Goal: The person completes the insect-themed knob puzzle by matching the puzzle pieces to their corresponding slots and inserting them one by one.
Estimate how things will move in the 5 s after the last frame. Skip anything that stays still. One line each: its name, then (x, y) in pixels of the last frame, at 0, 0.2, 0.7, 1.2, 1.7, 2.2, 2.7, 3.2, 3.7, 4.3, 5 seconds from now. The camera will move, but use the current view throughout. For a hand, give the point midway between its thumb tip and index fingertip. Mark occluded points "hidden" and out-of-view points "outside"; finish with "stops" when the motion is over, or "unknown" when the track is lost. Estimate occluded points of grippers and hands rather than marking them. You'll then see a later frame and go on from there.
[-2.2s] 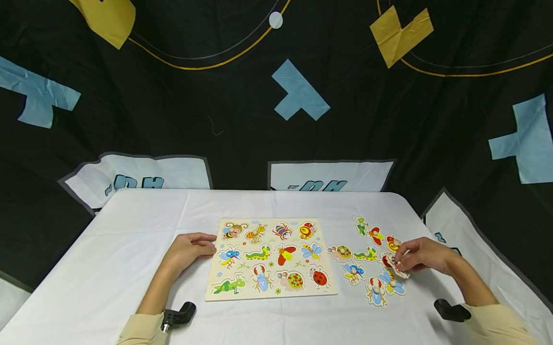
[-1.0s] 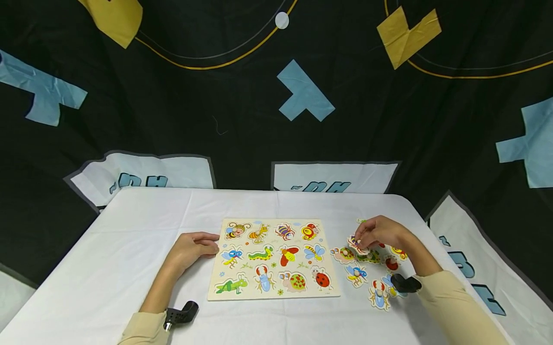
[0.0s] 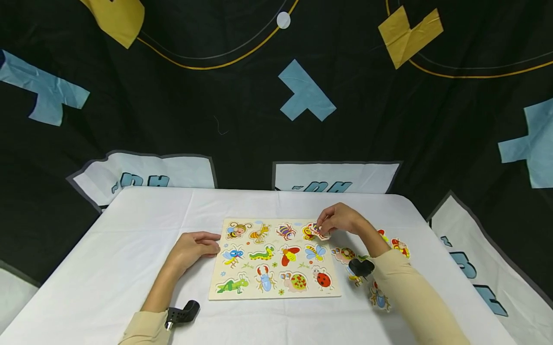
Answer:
striped spider puzzle piece: (321, 232) (314, 230) (304, 230) (294, 230) (288, 232) stops
right hand: (312, 229) (305, 227) (296, 225) (288, 226) (280, 227) (278, 228) (277, 230) (277, 229) (277, 230) (280, 229) (297, 226)

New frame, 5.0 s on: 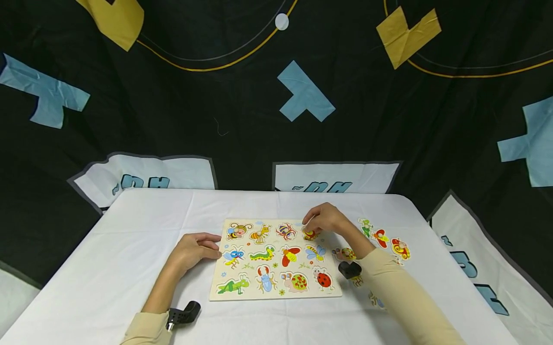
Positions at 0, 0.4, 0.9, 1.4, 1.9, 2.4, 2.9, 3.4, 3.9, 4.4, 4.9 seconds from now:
right hand: (298, 226) (313, 225) (331, 225) (347, 226) (362, 224) (375, 224) (385, 229) (389, 238) (389, 243) stops

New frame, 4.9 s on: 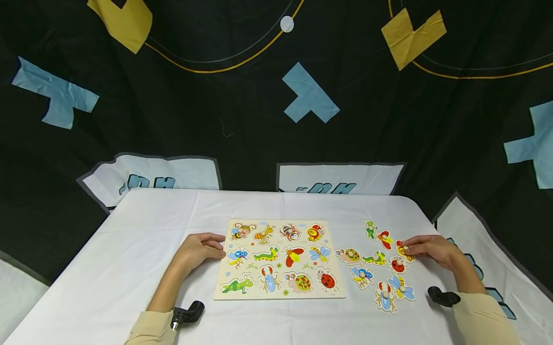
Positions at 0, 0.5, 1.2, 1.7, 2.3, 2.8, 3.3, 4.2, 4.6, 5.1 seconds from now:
red and yellow bug puzzle piece: (405, 251) (405, 251) (409, 249) (399, 242) (386, 237) (373, 234) (360, 233) (337, 229) (328, 229) (320, 231)
right hand: (395, 247) (395, 248) (399, 244) (390, 239) (376, 234) (364, 231) (352, 229) (329, 225) (320, 225) (314, 227)

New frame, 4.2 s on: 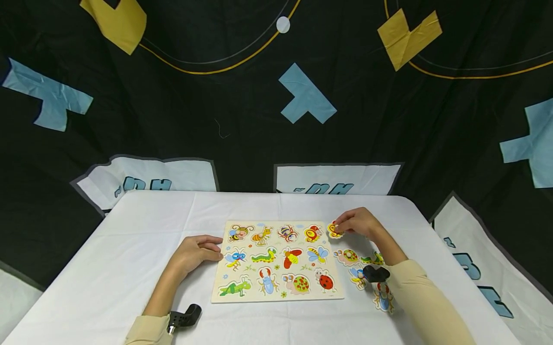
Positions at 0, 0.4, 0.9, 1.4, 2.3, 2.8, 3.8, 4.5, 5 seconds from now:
red and yellow bug puzzle piece: (335, 230) (325, 230) (318, 232) (313, 233) stops
right hand: (327, 226) (318, 226) (312, 228) (308, 229) (305, 230) (306, 231) (306, 231) (313, 230) (320, 228)

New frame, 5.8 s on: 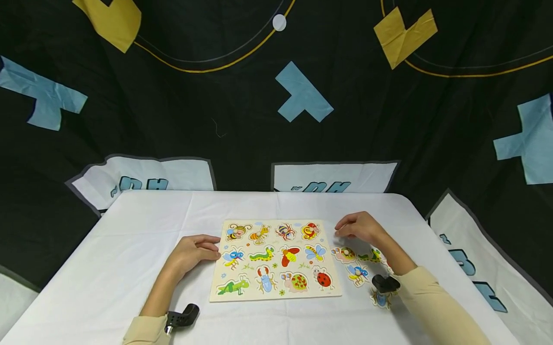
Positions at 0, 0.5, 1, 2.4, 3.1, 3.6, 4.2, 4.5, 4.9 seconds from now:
blue mosquito puzzle piece: (357, 274) (357, 274) (357, 274) (356, 274) (356, 274) (351, 270) (337, 261) (327, 256) (314, 253)
right hand: (329, 230) (338, 241) (345, 253) (348, 271) (348, 271) (344, 266) (331, 257) (322, 254) (308, 250)

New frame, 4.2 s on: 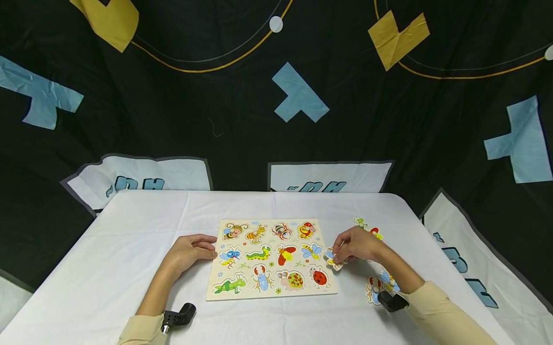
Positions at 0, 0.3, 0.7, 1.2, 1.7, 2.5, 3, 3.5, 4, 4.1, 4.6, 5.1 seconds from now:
blue mosquito puzzle piece: (333, 260) (323, 255) (310, 251) (297, 249) (283, 246) (256, 248) (243, 251) (236, 255) (229, 257) stops
right hand: (327, 256) (318, 252) (305, 248) (291, 244) (278, 243) (251, 245) (240, 247) (231, 250) (224, 252) stops

